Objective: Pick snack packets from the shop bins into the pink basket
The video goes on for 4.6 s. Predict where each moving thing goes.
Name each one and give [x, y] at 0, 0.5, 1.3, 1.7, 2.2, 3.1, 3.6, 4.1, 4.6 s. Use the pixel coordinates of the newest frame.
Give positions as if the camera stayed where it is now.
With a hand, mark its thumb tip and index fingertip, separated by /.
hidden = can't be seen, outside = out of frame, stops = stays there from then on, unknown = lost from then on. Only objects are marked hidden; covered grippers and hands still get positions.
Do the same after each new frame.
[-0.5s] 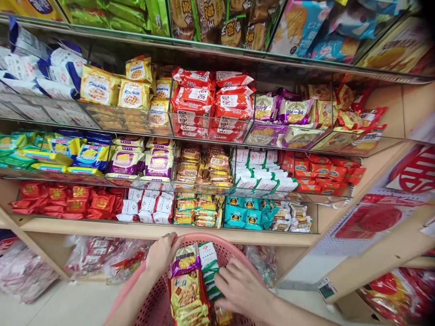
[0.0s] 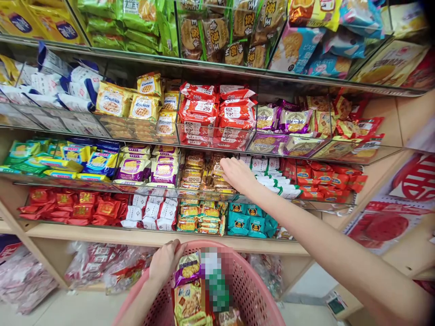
pink plastic basket: [203, 306] [202, 304] [204, 307] [205, 313] outside [206, 324] [204, 310] [206, 306] [204, 304]
small brown and gold snack packet: [219, 166] [217, 166] [216, 168] [211, 172] [231, 302] [228, 322] [227, 323] [231, 311] [231, 311]
right hand: [225, 170]/[223, 168] [221, 171]/[219, 165] [220, 170]/[217, 164] [216, 171]/[213, 167] [239, 302]/[234, 298] outside/[224, 308] [227, 308]/[226, 306] [213, 243]/[216, 237] [221, 171]/[215, 159]

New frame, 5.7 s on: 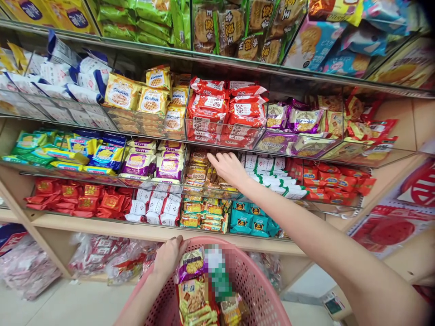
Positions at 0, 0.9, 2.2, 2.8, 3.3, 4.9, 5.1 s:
pink plastic basket: [207, 302] [200, 309] [200, 309] [212, 320] [212, 320] outside outside
small brown and gold snack packet: [215, 163] [215, 244] [235, 265] [228, 300] [229, 297] [229, 293] [229, 293]
left hand: [188, 239]/[182, 248] [220, 260]/[214, 233] [196, 229]/[191, 217] [187, 234]/[183, 226] [187, 235]/[184, 232] stops
right hand: [219, 163]/[209, 154] [221, 235]/[225, 232] [237, 275]/[232, 242] [238, 313]/[219, 280] [240, 324]/[221, 275] unknown

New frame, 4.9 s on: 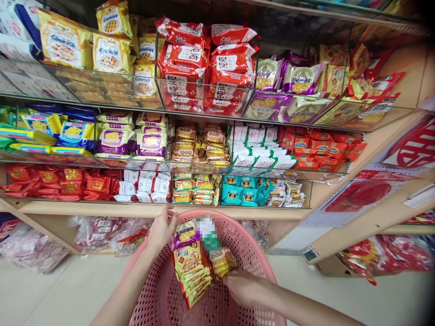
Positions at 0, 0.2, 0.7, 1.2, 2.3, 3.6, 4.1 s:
pink plastic basket: [202, 283] [202, 283] [202, 282] [202, 277] [200, 263] [201, 263] [205, 278]
small brown and gold snack packet: hidden hidden hidden hidden hidden [206, 134] [200, 148]

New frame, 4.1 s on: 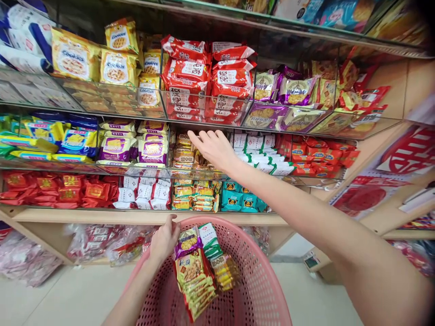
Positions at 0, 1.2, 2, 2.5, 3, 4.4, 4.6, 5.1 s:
pink plastic basket: [206, 288] [207, 290] [206, 290] [196, 291] [196, 271] [190, 260] [190, 259] [200, 292]
small brown and gold snack packet: [202, 156] [217, 263] stops
small brown and gold snack packet: hidden hidden hidden hidden hidden [192, 144] [192, 144] [211, 185]
left hand: [179, 223]/[177, 218] [179, 225]/[177, 219] [185, 224]/[182, 226] stops
right hand: [204, 143]/[190, 133] [226, 262]/[203, 256] [258, 251]/[259, 229] [261, 273]/[259, 260] unknown

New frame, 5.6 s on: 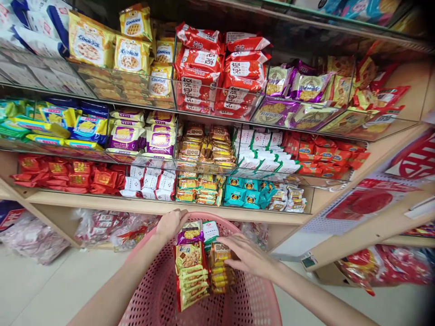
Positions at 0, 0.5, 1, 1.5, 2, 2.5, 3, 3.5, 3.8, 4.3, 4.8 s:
pink plastic basket: [200, 284] [201, 284] [199, 264] [196, 255] [196, 249] [192, 240] [194, 240] [194, 239] [195, 240] [196, 243] [197, 243]
right hand: [228, 262]/[217, 242] [224, 264]/[213, 250] [220, 270]/[211, 251] [217, 268]/[212, 248] [208, 209]/[205, 194] [195, 135]/[189, 122] [195, 136]/[189, 123] [195, 135]/[188, 122] [195, 134]/[186, 118] [204, 140]/[200, 125] [209, 143]/[211, 133]

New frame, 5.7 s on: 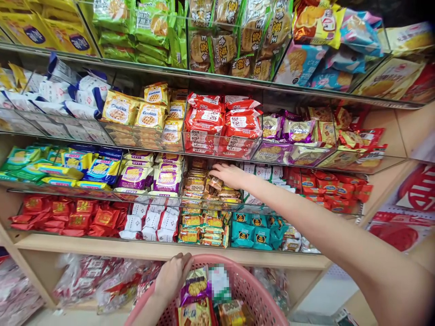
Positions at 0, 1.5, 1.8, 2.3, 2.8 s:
pink plastic basket: [205, 309] outside outside outside outside
small brown and gold snack packet: [215, 183] [233, 308] [230, 306] [228, 309] [227, 303]
right hand: [224, 176]/[210, 176] [248, 324]/[236, 297] [243, 322]/[233, 299] [242, 325]/[233, 302] [239, 325]/[231, 292]

